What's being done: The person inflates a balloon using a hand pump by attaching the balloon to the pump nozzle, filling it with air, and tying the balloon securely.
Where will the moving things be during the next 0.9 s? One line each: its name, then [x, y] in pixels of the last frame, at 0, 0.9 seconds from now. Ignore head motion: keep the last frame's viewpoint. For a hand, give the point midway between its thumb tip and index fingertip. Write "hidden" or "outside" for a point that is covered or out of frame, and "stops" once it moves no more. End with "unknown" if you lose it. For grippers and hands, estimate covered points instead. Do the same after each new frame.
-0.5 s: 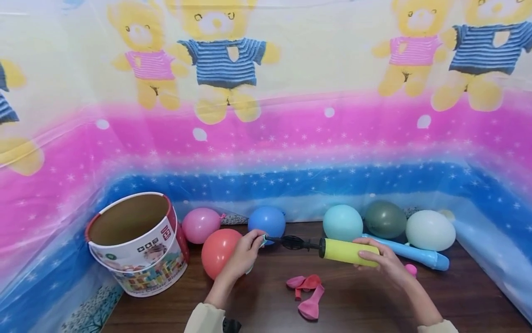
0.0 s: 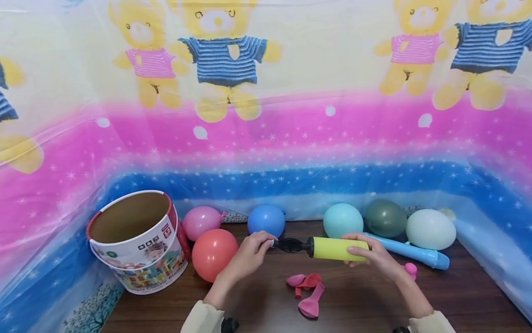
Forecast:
yellow and black hand pump: [329, 249] [303, 253]
light teal balloon: [269, 244] [251, 212]
left hand: [270, 239] [257, 206]
right hand: [333, 239] [307, 250]

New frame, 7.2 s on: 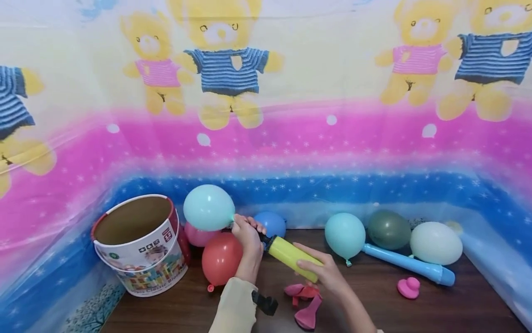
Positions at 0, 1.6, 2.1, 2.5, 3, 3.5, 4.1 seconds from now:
yellow and black hand pump: [287, 253] [300, 257] [309, 266] [310, 267] [324, 278] [319, 281] [319, 281]
light teal balloon: [209, 207] [212, 220] [205, 216] [209, 214] [215, 211] [242, 203] [254, 207]
right hand: [295, 250] [307, 252] [315, 258] [320, 261] [328, 269] [302, 249] [274, 223]

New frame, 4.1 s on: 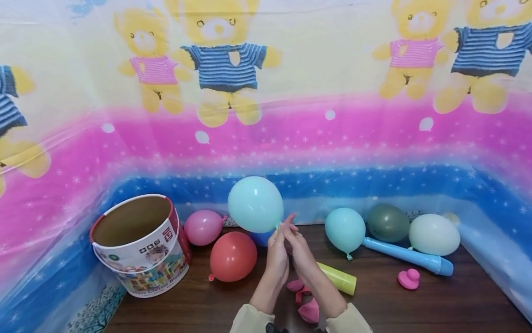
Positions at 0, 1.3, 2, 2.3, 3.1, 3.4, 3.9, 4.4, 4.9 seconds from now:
light teal balloon: [255, 204] [261, 195] [303, 214] [322, 243] [315, 265] [318, 264] [314, 273] [317, 272] [322, 253]
left hand: [286, 221] [268, 223] [287, 236] [285, 236] [277, 232] [279, 236] [279, 248] [287, 244] [286, 240]
right hand: [275, 220] [315, 254] [285, 212] [285, 219] [281, 227] [279, 233] [286, 251] [291, 243] [291, 246]

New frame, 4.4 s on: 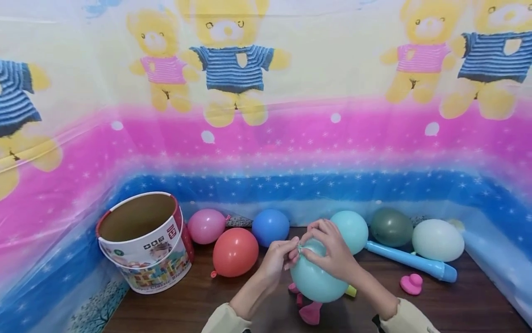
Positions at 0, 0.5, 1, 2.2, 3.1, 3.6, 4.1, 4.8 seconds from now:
light teal balloon: [319, 273] [324, 254] [322, 253] [328, 246] [306, 239] [290, 237] [300, 236] [314, 236]
left hand: [290, 244] [289, 241] [292, 242] [297, 241] [302, 235] [297, 233] [269, 244] [312, 213]
right hand: [294, 243] [294, 246] [296, 244] [306, 232] [300, 222] [304, 214] unknown

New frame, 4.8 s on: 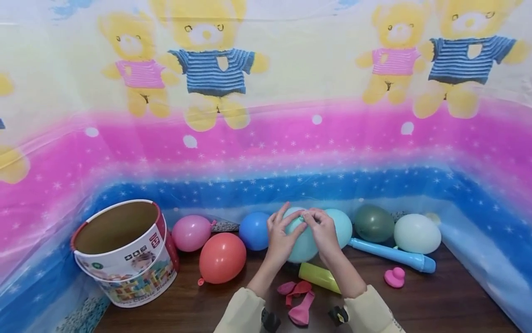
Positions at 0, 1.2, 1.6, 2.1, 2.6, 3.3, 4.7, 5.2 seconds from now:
yellow and black hand pump: [314, 275] [314, 275] [314, 275] [314, 275] [314, 275] [314, 275] [310, 272] [323, 260]
light teal balloon: [300, 236] [287, 261] [286, 253] [283, 252] [284, 234] [287, 228] [287, 242] [287, 242]
small deflated pink balloon: [286, 288] [286, 288] [286, 288] [286, 288] [286, 288] [288, 285] [272, 272] [255, 257]
left hand: [297, 214] [291, 226] [286, 224] [267, 238] [266, 252] [287, 272] [265, 258] [256, 244]
right hand: [296, 213] [292, 209] [291, 216] [312, 219] [324, 227] [321, 240] [314, 264] [329, 252]

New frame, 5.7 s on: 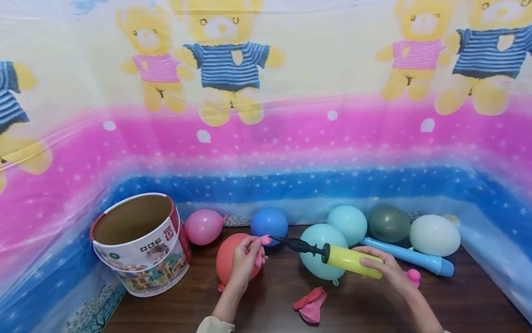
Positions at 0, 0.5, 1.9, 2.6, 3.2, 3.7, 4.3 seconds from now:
yellow and black hand pump: [343, 258] [344, 259] [340, 260] [340, 254] [326, 262] [307, 259] [296, 260]
small deflated pink balloon: [261, 251] [261, 252] [258, 262] [262, 250] [258, 237] [253, 211] [237, 219]
left hand: [257, 236] [257, 236] [261, 240] [268, 244] [264, 232] [256, 212] [246, 210]
right hand: [347, 248] [346, 249] [343, 251] [342, 245] [325, 255] [305, 258] [297, 260]

